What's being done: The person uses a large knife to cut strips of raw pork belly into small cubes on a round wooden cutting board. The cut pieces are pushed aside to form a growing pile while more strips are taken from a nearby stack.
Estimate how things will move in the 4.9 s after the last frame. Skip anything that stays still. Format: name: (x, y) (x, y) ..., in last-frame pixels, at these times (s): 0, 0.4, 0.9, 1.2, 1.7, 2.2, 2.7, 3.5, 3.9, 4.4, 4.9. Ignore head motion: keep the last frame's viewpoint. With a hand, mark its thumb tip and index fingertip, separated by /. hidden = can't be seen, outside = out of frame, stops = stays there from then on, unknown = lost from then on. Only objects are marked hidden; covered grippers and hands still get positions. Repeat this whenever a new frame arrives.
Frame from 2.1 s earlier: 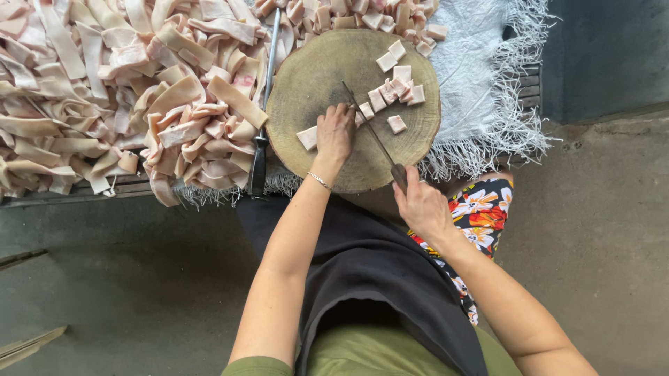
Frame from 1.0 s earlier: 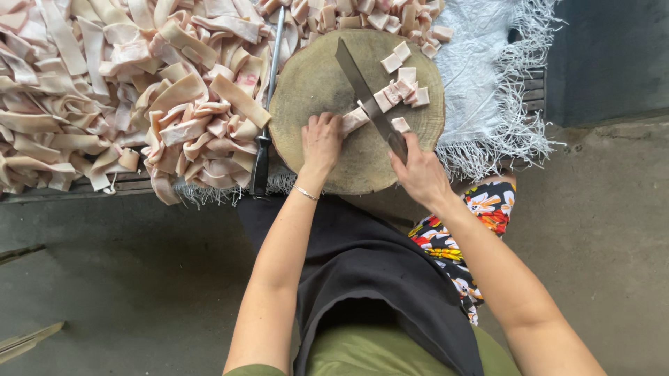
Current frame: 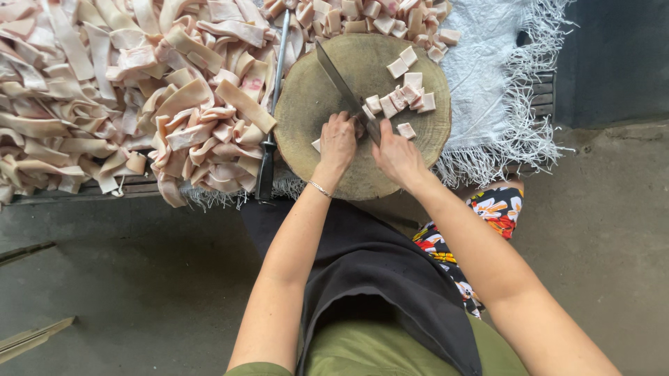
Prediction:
large kitchen knife: (350, 96) (373, 116) (385, 121) (383, 143) (350, 89) (379, 128) (368, 138) (367, 146) (374, 157) (340, 108) (400, 117)
pork belly strip: (337, 135) (334, 130) (352, 124) (348, 126) (349, 125) (352, 129) (345, 132) (345, 134) (343, 136) (344, 139) (365, 101)
left hand: (355, 131)/(357, 126) (345, 155)/(331, 113) (358, 135)/(352, 114) (355, 125)/(356, 115) (359, 130)/(356, 112) (353, 140)/(347, 119) (344, 131)/(350, 120) (345, 145)/(337, 127) (339, 136)/(340, 132) (346, 140)/(343, 127) (358, 116)/(362, 88)
right hand: (374, 145)/(385, 128) (396, 165)/(410, 148) (404, 173)/(415, 158) (406, 190)/(417, 172) (375, 139)/(387, 113) (402, 179)/(413, 161) (395, 185)/(405, 167) (393, 192)/(403, 174) (400, 205)/(412, 186) (366, 160)/(378, 144) (416, 177)/(429, 159)

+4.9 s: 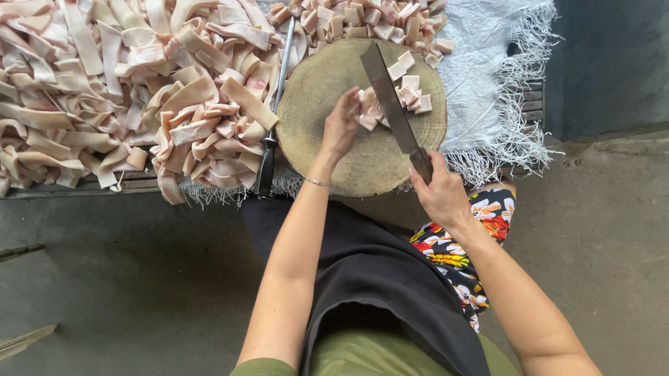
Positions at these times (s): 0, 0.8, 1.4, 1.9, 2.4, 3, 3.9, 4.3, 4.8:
large kitchen knife: (396, 112) (388, 130) (390, 120) (388, 126) (375, 141) (358, 93) (361, 129) (350, 102) (386, 142)
pork belly strip: (250, 103) (247, 102) (346, 131) (347, 131) (340, 134) (342, 134) (337, 136) (338, 137) (351, 129)
left hand: (356, 114)/(360, 89) (264, 108)/(244, 106) (342, 132)/(336, 121) (361, 135)/(353, 111) (350, 124)/(355, 116) (355, 142)/(350, 113) (348, 128)/(347, 128) (342, 145)/(331, 121) (348, 127)/(348, 120)
right hand: (411, 170)/(424, 153) (402, 173)/(416, 158) (406, 169)/(419, 156) (403, 175)/(416, 162) (398, 188)/(409, 172) (379, 142)/(391, 122) (386, 177)/(396, 161) (374, 150)/(386, 134) (406, 188)/(416, 173)

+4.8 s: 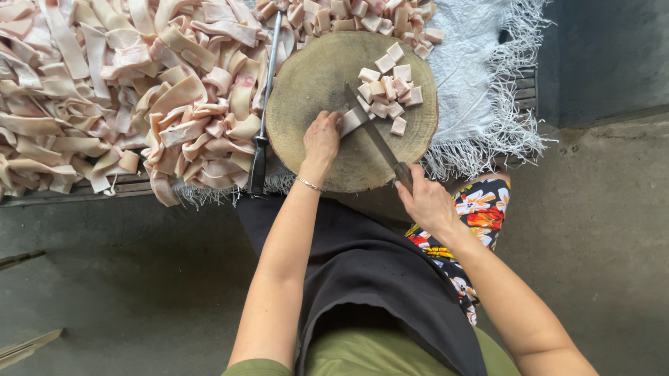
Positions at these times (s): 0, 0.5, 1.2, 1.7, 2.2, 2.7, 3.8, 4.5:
large kitchen knife: (377, 137) (364, 139) (367, 111) (370, 150) (341, 109) (366, 125) (361, 103) (372, 127)
left hand: (340, 123)/(340, 116) (339, 122)/(341, 119) (330, 130)/(329, 117) (334, 124)/(340, 120) (333, 130)/(342, 122) (331, 126)/(329, 121) (334, 120)/(332, 108) (242, 131)/(239, 122)
right hand: (399, 183)/(409, 167) (389, 187)/(400, 169) (390, 160)/(400, 146) (394, 197)/(405, 179) (368, 158)/(378, 141) (390, 176)/(401, 160) (383, 157)/(395, 142) (394, 173)/(405, 158)

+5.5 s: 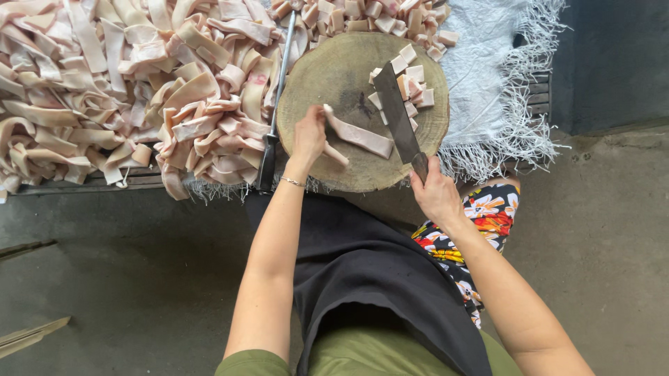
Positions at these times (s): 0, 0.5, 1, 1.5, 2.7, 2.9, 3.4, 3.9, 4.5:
large kitchen knife: (400, 120) (396, 119) (402, 114) (448, 88) (429, 98) (439, 108) (412, 109) (396, 130) (373, 74)
long pork belly strip: (358, 135) (356, 135) (346, 131) (342, 132) (351, 134) (363, 127) (355, 114) (349, 118) (345, 120)
pork belly strip: (326, 149) (303, 137) stops
bunch of pork cubes: (409, 87) (409, 87) (409, 87) (407, 73) hidden hidden hidden hidden hidden
left hand: (324, 112)/(323, 101) (339, 133)/(351, 110) (364, 123)/(353, 96) (408, 105)/(389, 59) (346, 141)/(341, 122) (359, 124)/(353, 119) (356, 118)/(350, 99) (368, 105)/(371, 102) (376, 115)/(376, 100)
right hand: (412, 173)/(427, 159) (410, 172)/(423, 158) (421, 165)/(434, 151) (438, 146)/(457, 130) (443, 146)/(454, 133) (444, 158)/(457, 146) (424, 162)/(435, 146) (412, 180)/(425, 163) (393, 128)/(406, 114)

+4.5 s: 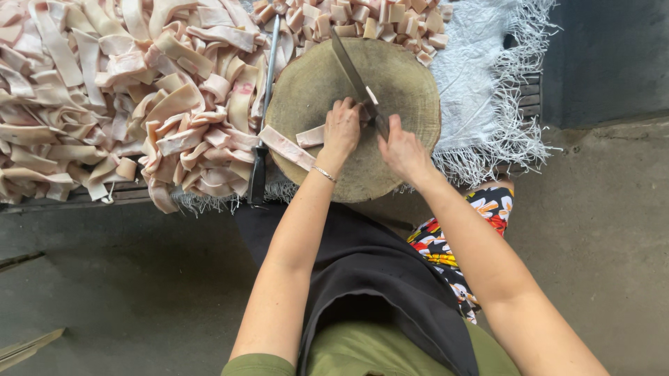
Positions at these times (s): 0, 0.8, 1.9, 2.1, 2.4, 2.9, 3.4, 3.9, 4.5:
large kitchen knife: (358, 84) (369, 141) (391, 116) (382, 134) (377, 134) (356, 84) (380, 142) (364, 122) (388, 120)
long pork belly strip: (331, 128) (328, 129) (347, 116) (344, 118) (342, 118) (343, 120) (346, 119) (343, 121) (349, 118)
left hand: (362, 122)/(362, 107) (344, 112)/(345, 109) (348, 112)/(353, 104) (349, 111)/(355, 103) (352, 109)/(351, 107) (341, 120)/(355, 104) (347, 112)/(347, 107) (346, 113)/(349, 108) (341, 118)/(345, 103)
right hand: (380, 138)/(393, 123) (392, 190)/(404, 172) (404, 168)/(416, 151) (402, 185)/(413, 168) (398, 186)/(408, 168) (378, 139)/(392, 117) (402, 190)/(411, 171) (389, 170)/(398, 154) (404, 171)/(416, 154)

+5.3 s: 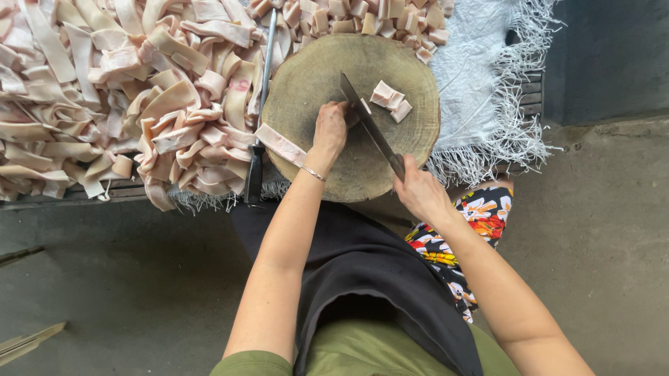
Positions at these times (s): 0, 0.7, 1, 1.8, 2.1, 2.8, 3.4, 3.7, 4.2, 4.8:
large kitchen knife: (372, 125) (376, 126) (397, 114) (372, 148) (354, 112) (368, 137) (398, 119) (390, 122) (390, 147) (356, 88)
long pork belly strip: (348, 117) (359, 135) (363, 132) (343, 115) (342, 112) hidden hidden hidden hidden hidden
pork belly strip: (285, 146) (285, 146) (285, 146) (285, 146) (285, 146) (289, 148) (341, 121) (338, 123) stops
left hand: (346, 112)/(349, 105) (351, 128)/(342, 120) (360, 132)/(356, 129) (338, 113)/(342, 104) (341, 116)/(344, 106) (301, 159)/(315, 140) (346, 114)/(344, 89) (358, 125)/(348, 107) (355, 107)/(354, 105) (359, 125)/(357, 103)
right hand: (397, 176)/(406, 159) (398, 176)/(407, 160) (410, 172)/(423, 155) (395, 192)/(405, 175) (380, 163)/(389, 148) (390, 185)/(400, 167) (410, 175)/(424, 161) (408, 174)/(420, 159) (411, 194)/(423, 176) (380, 142)/(392, 122)

